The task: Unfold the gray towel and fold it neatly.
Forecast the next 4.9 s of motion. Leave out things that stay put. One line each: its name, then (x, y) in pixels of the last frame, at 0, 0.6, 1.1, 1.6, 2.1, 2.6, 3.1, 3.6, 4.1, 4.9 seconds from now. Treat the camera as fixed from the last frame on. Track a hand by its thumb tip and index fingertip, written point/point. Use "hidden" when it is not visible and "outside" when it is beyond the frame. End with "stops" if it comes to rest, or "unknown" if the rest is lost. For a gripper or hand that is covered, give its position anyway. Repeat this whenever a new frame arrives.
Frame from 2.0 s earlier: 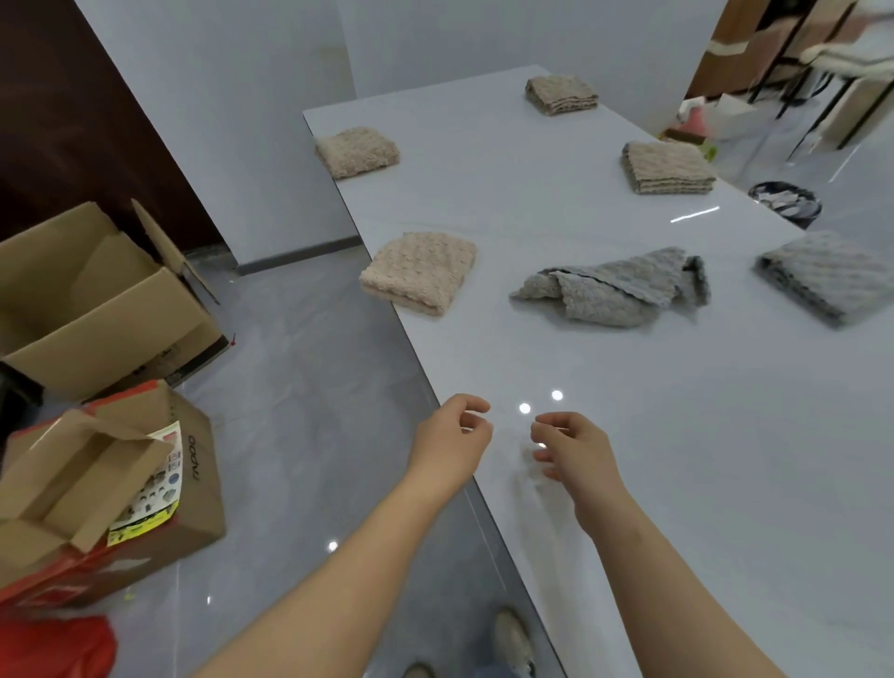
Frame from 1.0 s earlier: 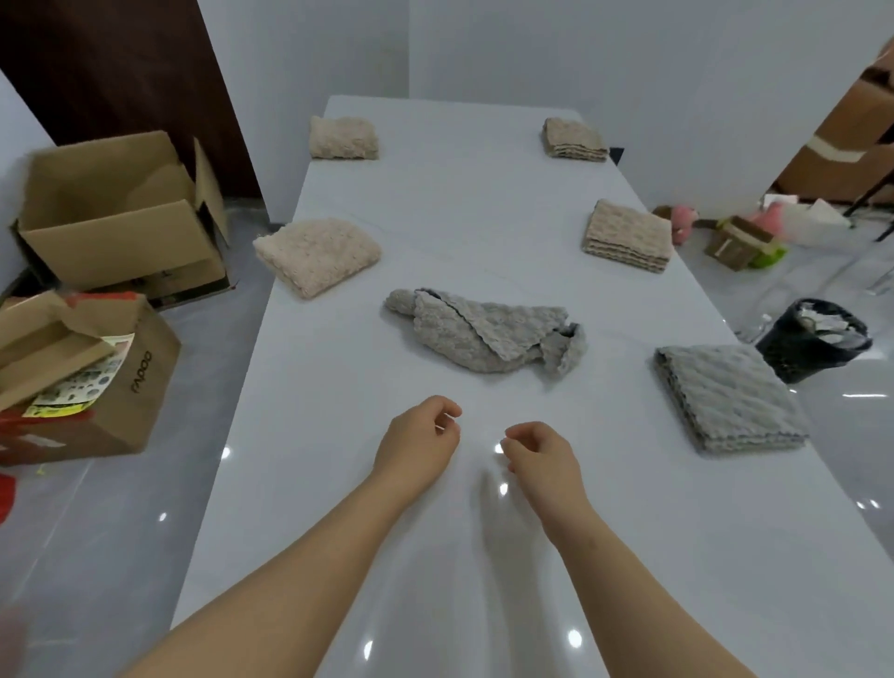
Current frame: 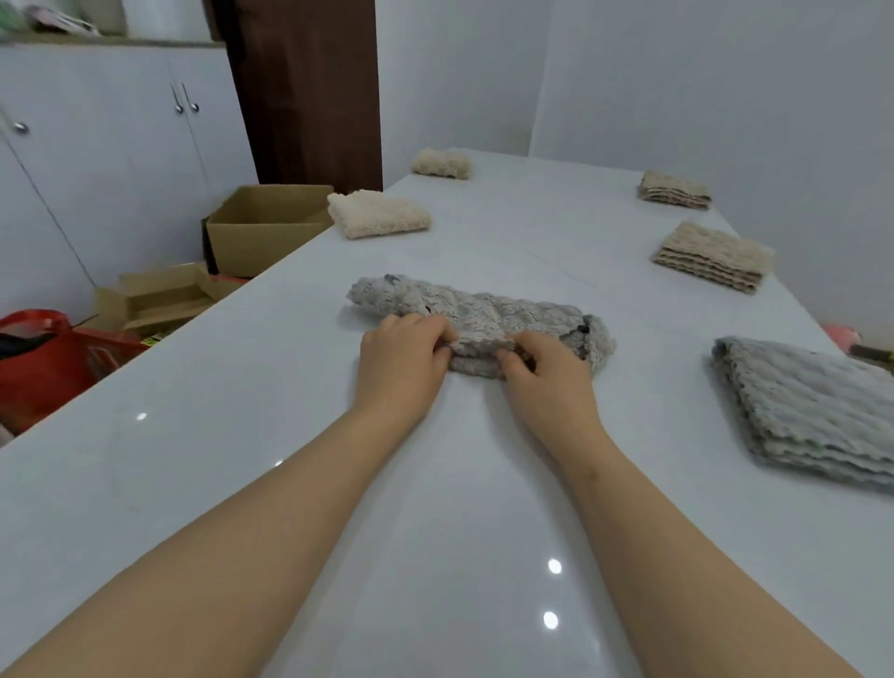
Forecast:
gray textured towel: (482, 324) (462, 400) (451, 358) (460, 396) (464, 420) (433, 399) (458, 445) (444, 440) (448, 442) (452, 423)
left hand: (446, 338)/(451, 331) (436, 421)/(430, 313) (389, 397)/(433, 328) (400, 404)/(421, 346) (450, 394)/(453, 422) (346, 338)/(362, 308) (393, 389)/(400, 383) (370, 360)/(386, 339) (369, 358)/(362, 321) (412, 385)/(410, 362)
right hand: (505, 344)/(510, 369) (537, 411)/(565, 450) (541, 380)/(533, 408) (476, 424)/(495, 362) (531, 410)/(535, 414) (535, 411)/(522, 396) (565, 381)/(573, 400) (520, 371)/(505, 370) (520, 390)/(521, 345) (478, 386)/(481, 356)

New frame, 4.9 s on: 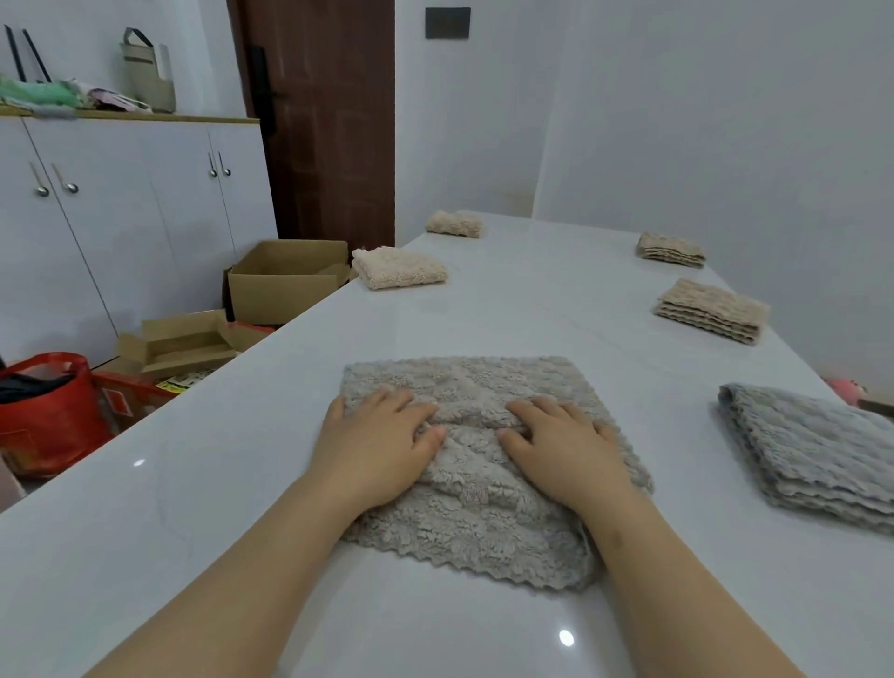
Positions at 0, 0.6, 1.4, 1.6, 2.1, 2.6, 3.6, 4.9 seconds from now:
gray textured towel: (475, 459) (468, 473) (487, 449) (481, 461) (488, 462) (490, 439) (492, 463) (468, 440)
left hand: (440, 420)/(436, 399) (450, 388)/(439, 383) (476, 451)/(470, 408) (478, 479)/(475, 431) (482, 594)/(473, 486) (386, 524)/(417, 477) (350, 376)/(337, 404) (357, 370)/(356, 373)
right hand: (501, 422)/(501, 395) (506, 404)/(508, 386) (575, 449)/(537, 446) (627, 532)/(574, 506) (543, 590)/(528, 531) (629, 508)/(597, 471) (630, 411)/(635, 432) (574, 383)/(571, 377)

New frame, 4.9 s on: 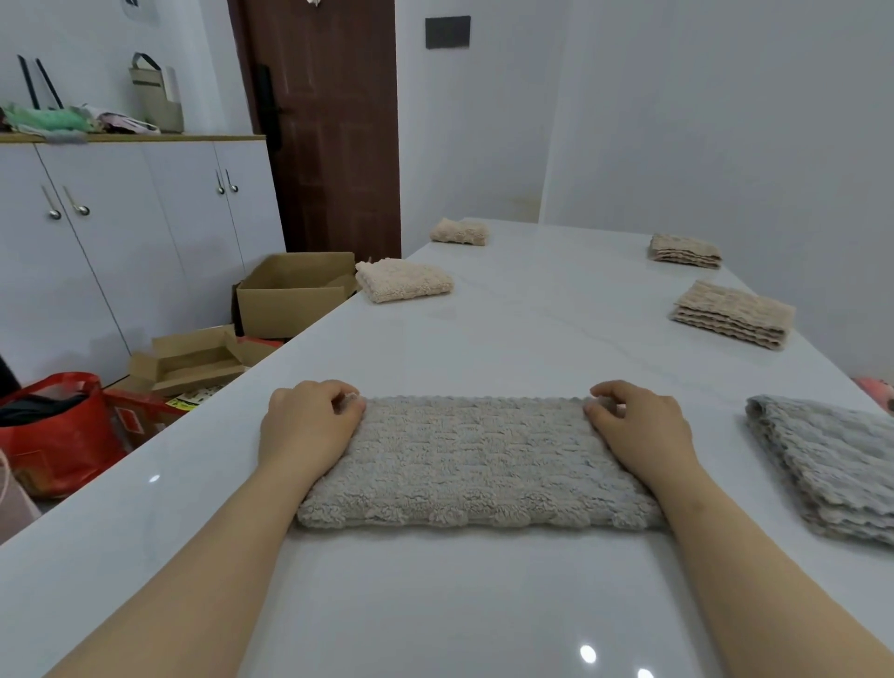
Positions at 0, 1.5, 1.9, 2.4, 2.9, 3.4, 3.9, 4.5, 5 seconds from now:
gray textured towel: (478, 463) (479, 463) (490, 467) (496, 449) (498, 448) (464, 448) (430, 455) (415, 451) (423, 456)
left hand: (358, 391)/(358, 393) (351, 383)/(361, 366) (489, 475)/(493, 420) (499, 457)/(492, 412) (518, 474)/(517, 423) (372, 353)/(390, 368) (403, 387)/(425, 396) (373, 432)/(377, 420) (402, 427)/(396, 391)
right hand: (588, 399)/(585, 392) (584, 388)/(597, 358) (595, 437)/(632, 451) (609, 428)/(624, 438) (612, 399)/(617, 415) (493, 353)/(485, 362) (411, 419)/(407, 428) (450, 403)/(443, 430) (442, 430)/(430, 382)

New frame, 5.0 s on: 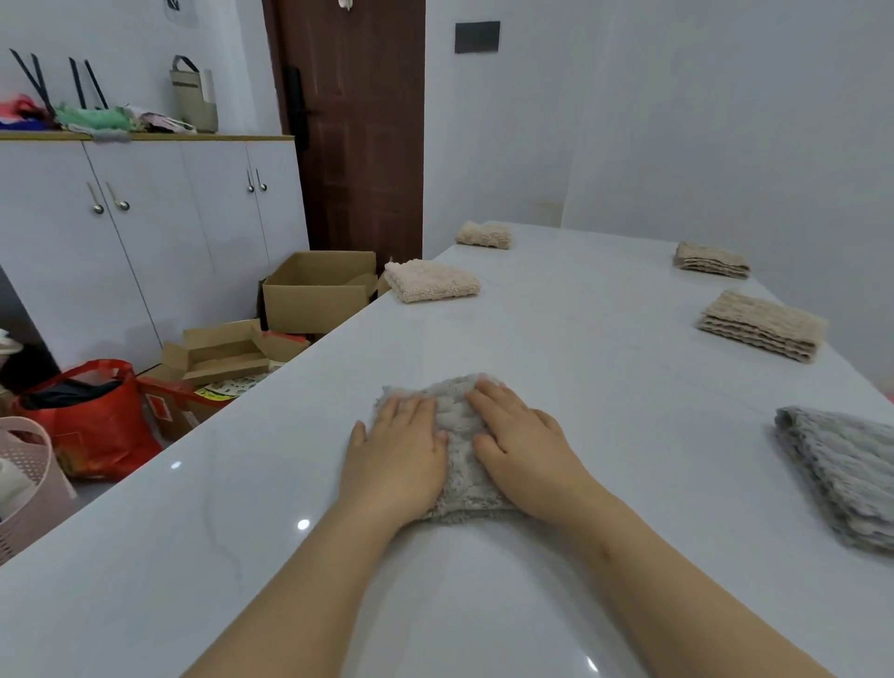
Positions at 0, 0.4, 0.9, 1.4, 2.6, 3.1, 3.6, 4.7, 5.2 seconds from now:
gray textured towel: (455, 450) (452, 452) (452, 452) (476, 399) (383, 496) (263, 401) (307, 370) (317, 374) (312, 376)
left hand: (437, 422)/(430, 387) (435, 420)/(435, 392) (425, 457)/(401, 407) (417, 373)/(385, 373) (320, 469)/(340, 428) (242, 364)/(263, 339) (304, 334)/(324, 319) (332, 346)/(336, 342) (320, 348)/(343, 349)
right hand: (476, 426)/(463, 380) (473, 430)/(464, 397) (476, 443)/(493, 435) (489, 388)/(464, 369) (483, 439)/(452, 481) (312, 412)/(316, 415) (351, 375)/(348, 378) (339, 383)/(386, 405) (295, 385)/(350, 423)

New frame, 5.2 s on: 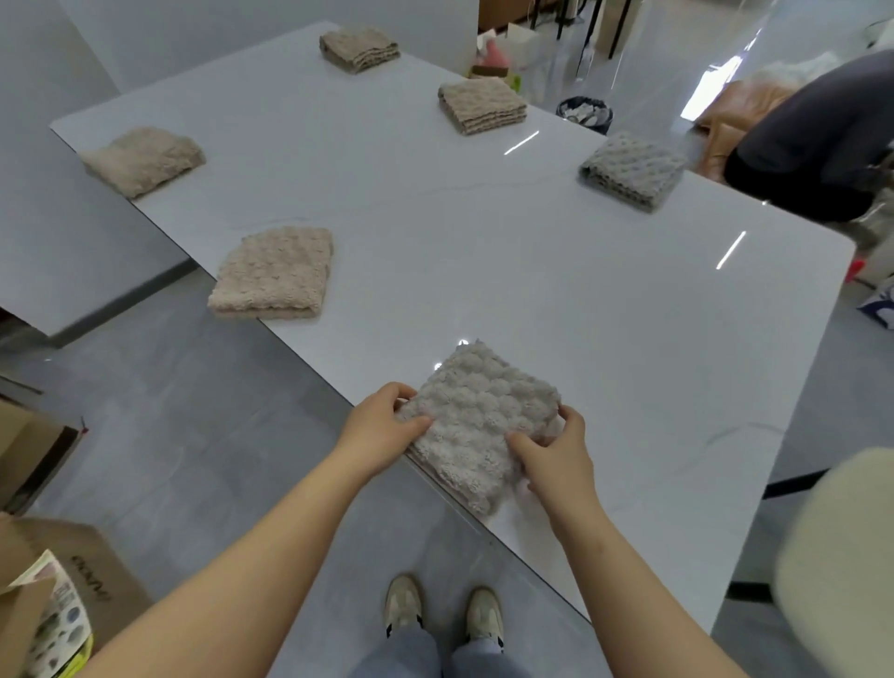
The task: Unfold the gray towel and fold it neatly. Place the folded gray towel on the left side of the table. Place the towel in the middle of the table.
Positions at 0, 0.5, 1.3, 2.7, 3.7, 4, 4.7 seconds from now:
left hand: (427, 412)/(417, 393) (430, 411)/(416, 400) (426, 409)/(412, 402) (259, 264)/(245, 246) (246, 244)/(263, 210) (233, 248)/(238, 221) (233, 246)/(240, 230)
right hand: (509, 433)/(550, 399) (495, 437)/(552, 422) (494, 459)/(543, 443) (282, 280)/(328, 283) (279, 282)/(290, 282) (266, 277)/(276, 276) (264, 278)/(285, 282)

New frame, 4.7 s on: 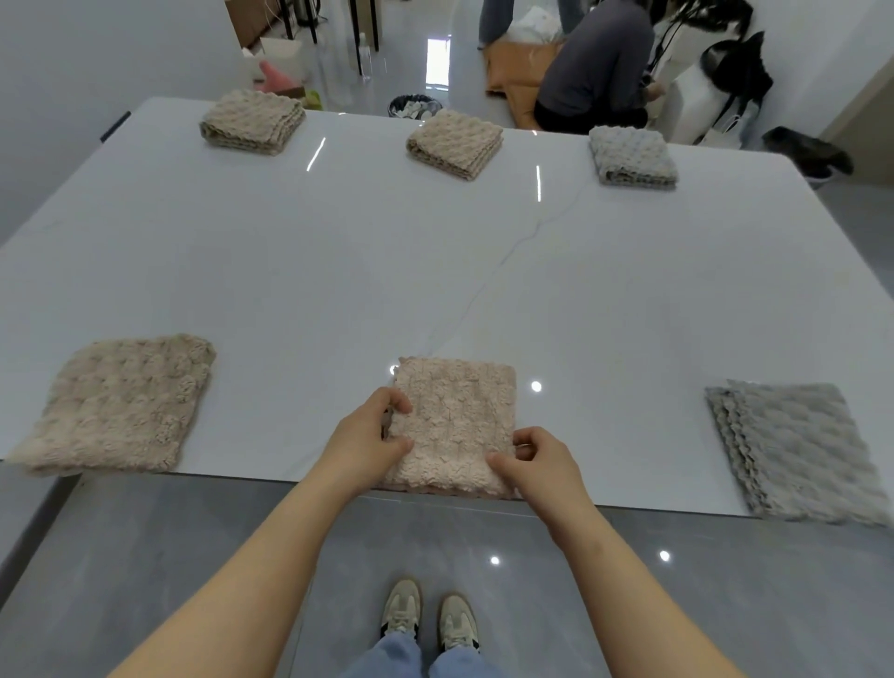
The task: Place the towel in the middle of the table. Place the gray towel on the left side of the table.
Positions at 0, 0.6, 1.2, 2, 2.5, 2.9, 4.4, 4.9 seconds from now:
beige folded towel: (120, 404) (120, 404) (120, 404) (102, 385) (92, 389) (83, 391) (107, 392) (107, 392)
left hand: (408, 436)/(410, 412) (392, 437)/(395, 409) (233, 374)/(243, 362) (55, 382)/(56, 346) (40, 385)/(43, 351) (19, 373)/(19, 340) (597, 578)/(608, 572) (831, 482)/(847, 471)
right hand: (487, 449)/(502, 436) (469, 447)/(487, 435) (327, 387)/(325, 387) (127, 404)/(157, 372) (116, 409)/(155, 374) (125, 391)/(169, 367) (629, 563)/(619, 562) (852, 466)/(862, 470)

